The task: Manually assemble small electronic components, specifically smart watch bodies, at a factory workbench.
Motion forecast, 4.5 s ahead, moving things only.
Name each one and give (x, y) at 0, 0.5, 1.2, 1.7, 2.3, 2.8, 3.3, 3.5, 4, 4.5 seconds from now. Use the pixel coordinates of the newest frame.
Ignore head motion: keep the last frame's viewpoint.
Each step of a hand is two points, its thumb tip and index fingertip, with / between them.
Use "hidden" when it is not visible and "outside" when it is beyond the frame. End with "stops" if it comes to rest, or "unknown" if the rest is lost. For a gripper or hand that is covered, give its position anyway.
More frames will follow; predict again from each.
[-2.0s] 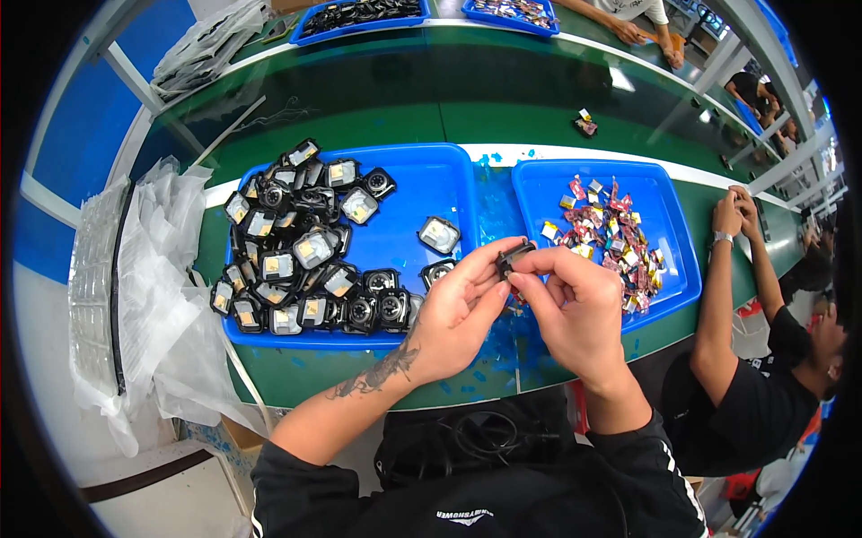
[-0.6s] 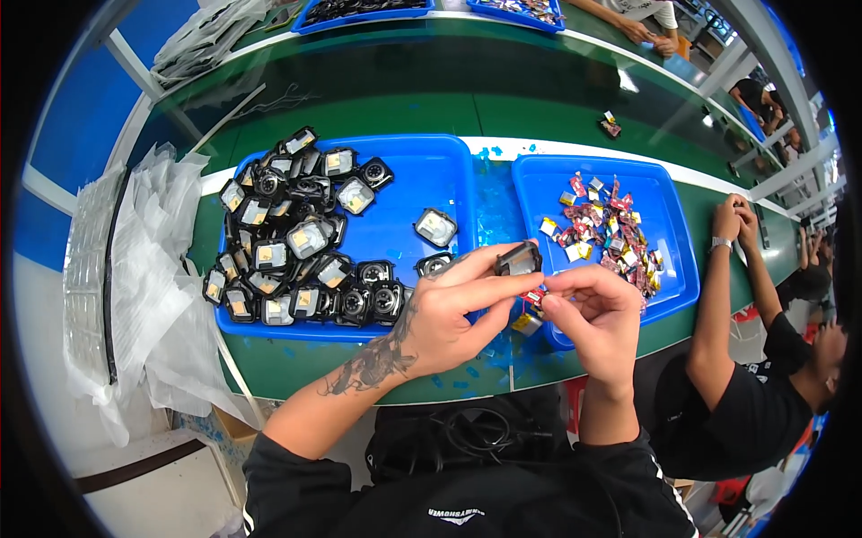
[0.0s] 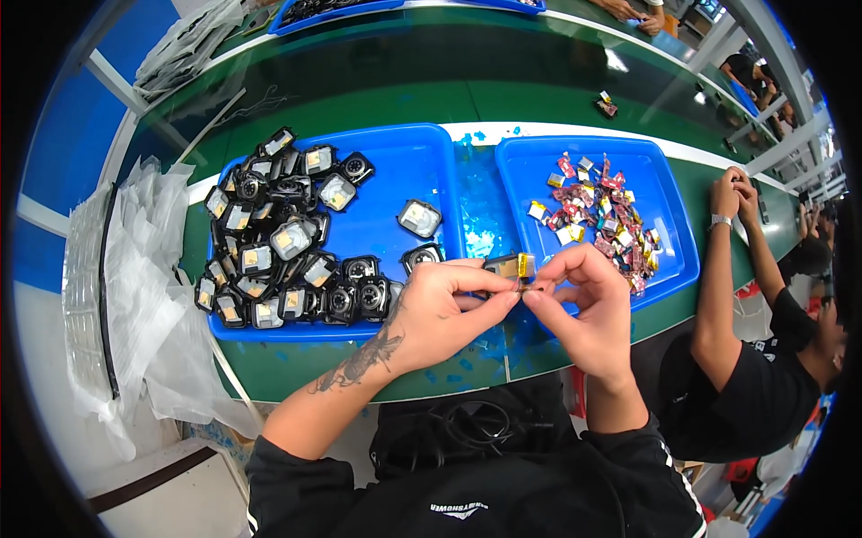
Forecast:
black smart watch body: (509, 268) (493, 262) (487, 264) (477, 104) (532, 99) stops
red circuit board with battery: (527, 277) (516, 265) (507, 264) (484, 96) (535, 93) stops
black smart watch body: (419, 218) (419, 218) (419, 218) (419, 218) (419, 218) (409, 222) (474, 230) (471, 242) (485, 256) (465, 251)
red circuit board with battery: hidden hidden hidden hidden hidden hidden hidden (611, 226) (529, 268) (503, 253)
left hand: (509, 304)/(512, 290) (503, 292)/(503, 226) (495, 280)/(492, 234) (492, 276)/(475, 216) unknown
right hand: (526, 294)/(539, 278) (511, 283)/(543, 255) (506, 282)/(522, 230) (494, 112)/(502, 89) (504, 91)/(518, 75) (405, 229)/(422, 206) (598, 230)/(607, 220) (614, 220)/(624, 220) (534, 272)/(544, 262) (528, 274)/(527, 265)

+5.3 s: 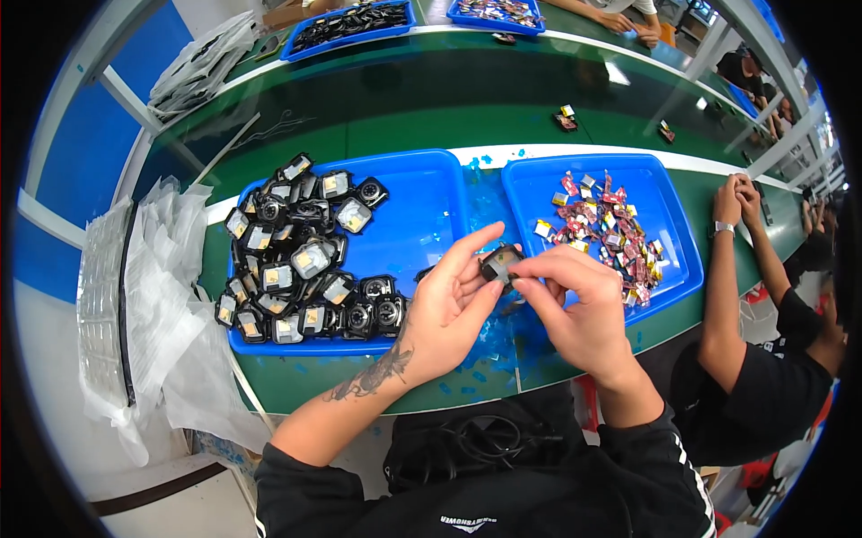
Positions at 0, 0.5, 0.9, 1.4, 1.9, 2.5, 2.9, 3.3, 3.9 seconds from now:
black smart watch body: (502, 264) (505, 259) (504, 261) (515, 254) (531, 288) (522, 286) (517, 277) (466, 269) (484, 126)
red circuit board with battery: (513, 288) (508, 299) (506, 304) (523, 293) (553, 322) (540, 283) (537, 278) (484, 262) (484, 119)
left hand: (497, 285)/(500, 228) (499, 289)/(504, 242) (500, 295)/(508, 247) (493, 283)/(496, 234) (512, 322)/(528, 303) (510, 311)/(519, 270) (509, 303)/(507, 240) (500, 288)/(471, 220) (523, 323)/(553, 307)
right hand: (523, 286)/(521, 270) (515, 282)/(518, 275) (514, 279)/(520, 277) (535, 299)/(550, 271) (550, 307)/(549, 311) (523, 304)/(544, 274) (520, 299)/(543, 257) (513, 267)/(524, 221) (486, 130)/(500, 111)

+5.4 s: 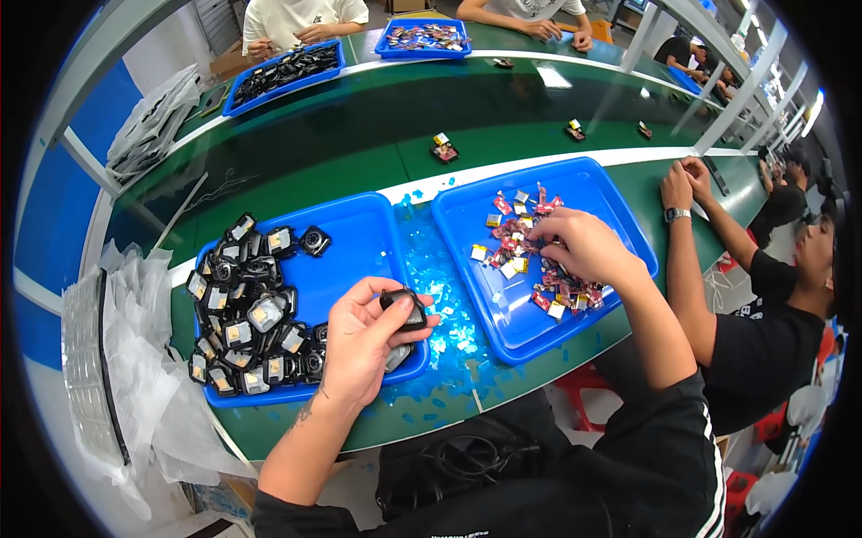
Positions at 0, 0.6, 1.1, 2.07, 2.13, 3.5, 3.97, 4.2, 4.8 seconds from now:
black smart watch body: (404, 311) (403, 309) (452, 335) (435, 337) (434, 339) (447, 289) (458, 288) (455, 291) (448, 295)
red circuit board with battery: hidden (536, 249) (470, 332) (469, 322) (466, 330) (438, 320) (446, 330) (446, 342) (445, 345)
left hand: (407, 298)/(403, 288) (407, 301)/(410, 281) (486, 352)/(480, 316) (460, 336)/(465, 330) (460, 335)/(467, 330) (424, 304)/(425, 271) (435, 318)/(438, 282) (436, 325)/(438, 285) (434, 326)/(430, 290)
right hand: (547, 254)/(540, 239) (548, 255)/(549, 244) (488, 326)/(474, 306) (475, 314)/(466, 306) (474, 313)/(465, 306) (444, 308)/(442, 294) (449, 308)/(448, 297) stops

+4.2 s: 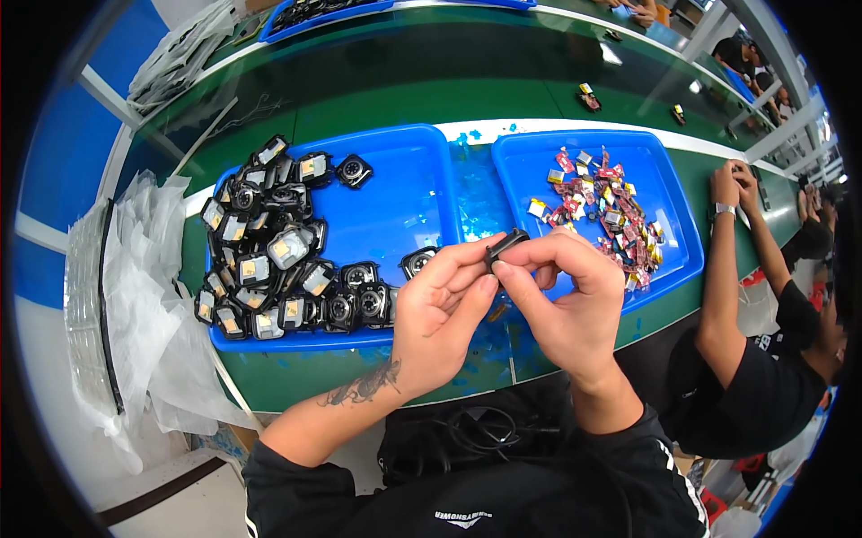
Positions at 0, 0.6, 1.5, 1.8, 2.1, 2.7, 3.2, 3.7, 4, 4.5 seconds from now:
black smart watch body: (506, 247) (506, 248) (497, 255) (481, 247) (474, 251) (486, 233) (497, 256) (498, 252) (502, 256) (486, 256)
red circuit board with battery: (500, 304) (504, 307) (496, 302) (484, 290) (473, 293) (507, 277) (524, 256) (518, 250) (522, 253) (511, 258)
left hand: (491, 283)/(497, 238) (487, 284)/(487, 242) (478, 266)/(480, 238) (464, 248)/(465, 239) (464, 254)/(465, 240) (487, 286)/(494, 237) (502, 289)/(507, 270) (493, 282)/(496, 232) (497, 287)/(499, 239) (490, 275)/(472, 207)
right hand: (505, 267)/(509, 258) (506, 270)/(508, 259) (507, 259)/(522, 231) (501, 314)/(519, 275) (492, 309)/(495, 291) (528, 283)/(527, 268) (523, 283)/(527, 268) (511, 269)/(538, 233) (517, 275)/(542, 227) (500, 272)/(519, 218)

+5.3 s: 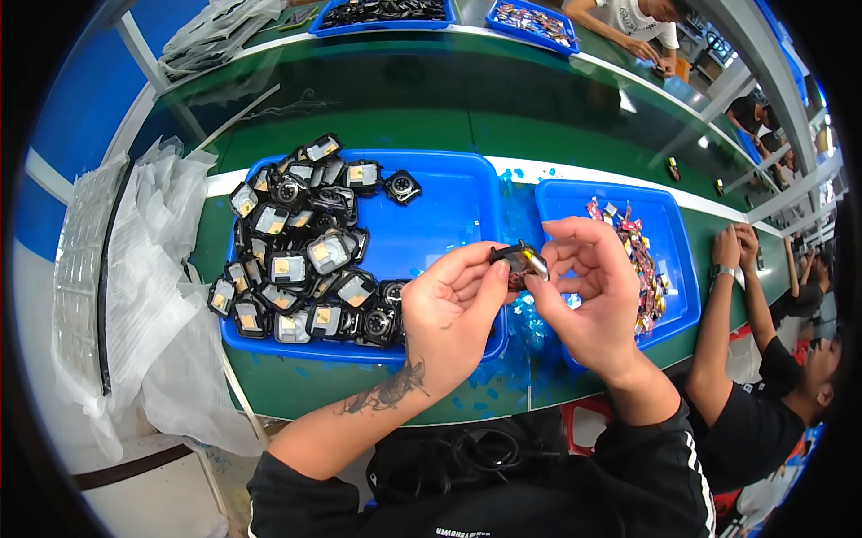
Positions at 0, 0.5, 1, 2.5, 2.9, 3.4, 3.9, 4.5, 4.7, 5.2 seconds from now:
black smart watch body: (512, 261) (513, 264) (515, 140) (640, 164) stops
red circuit board with battery: (529, 266) (531, 272) (522, 133) (645, 160) stops
black smart watch body: (401, 187) (401, 187) (401, 187) (422, 227) (464, 271) (477, 273) (485, 274) (519, 307) (520, 312) (519, 304)
red circuit board with battery: hidden hidden hidden hidden hidden hidden (646, 269) (564, 338) stops
left hand: (501, 267)/(507, 247) (502, 267)/(501, 257) (476, 268)/(463, 224) (454, 253)/(439, 214) (484, 267)/(486, 248) (485, 267)/(484, 253) (504, 282)/(512, 251) (549, 347)/(555, 331) (546, 351)/(550, 337) (544, 345)/(544, 333)
right hand: (532, 280)/(547, 227) (520, 288)/(534, 234) (521, 146)/(526, 129) (456, 241)/(438, 239) (600, 236)/(607, 229) (642, 252)/(645, 252) (657, 264)/(655, 259) (576, 337)/(572, 331) (576, 337)/(568, 335) (581, 332)/(575, 330)

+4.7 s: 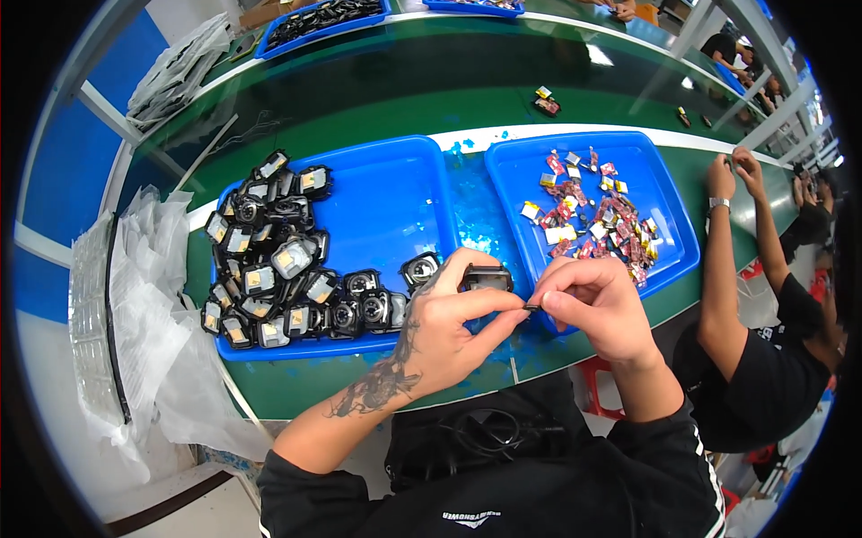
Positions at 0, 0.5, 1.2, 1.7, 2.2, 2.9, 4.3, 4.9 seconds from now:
black smart watch body: (485, 282) (482, 274) (467, 267) (479, 245) (495, 246) (500, 253) (496, 276) (499, 264)
red circuit board with battery: (529, 308) (527, 301) (514, 288) (524, 259) (501, 294) (500, 291) (506, 275) (508, 266)
left hand: (515, 319)/(516, 304) (511, 314)/(509, 301) (500, 299)/(499, 284) (477, 270)/(474, 211) (485, 278)/(488, 225) (480, 282)/(485, 231) (504, 301)/(508, 287) (499, 291)/(501, 242)
right hand: (543, 300)/(535, 299) (546, 294)/(542, 293) (519, 263)/(511, 250) (533, 254)/(522, 234) (507, 265)/(509, 253) (505, 264)/(536, 252) (525, 297)/(534, 279) (514, 283)/(540, 254)

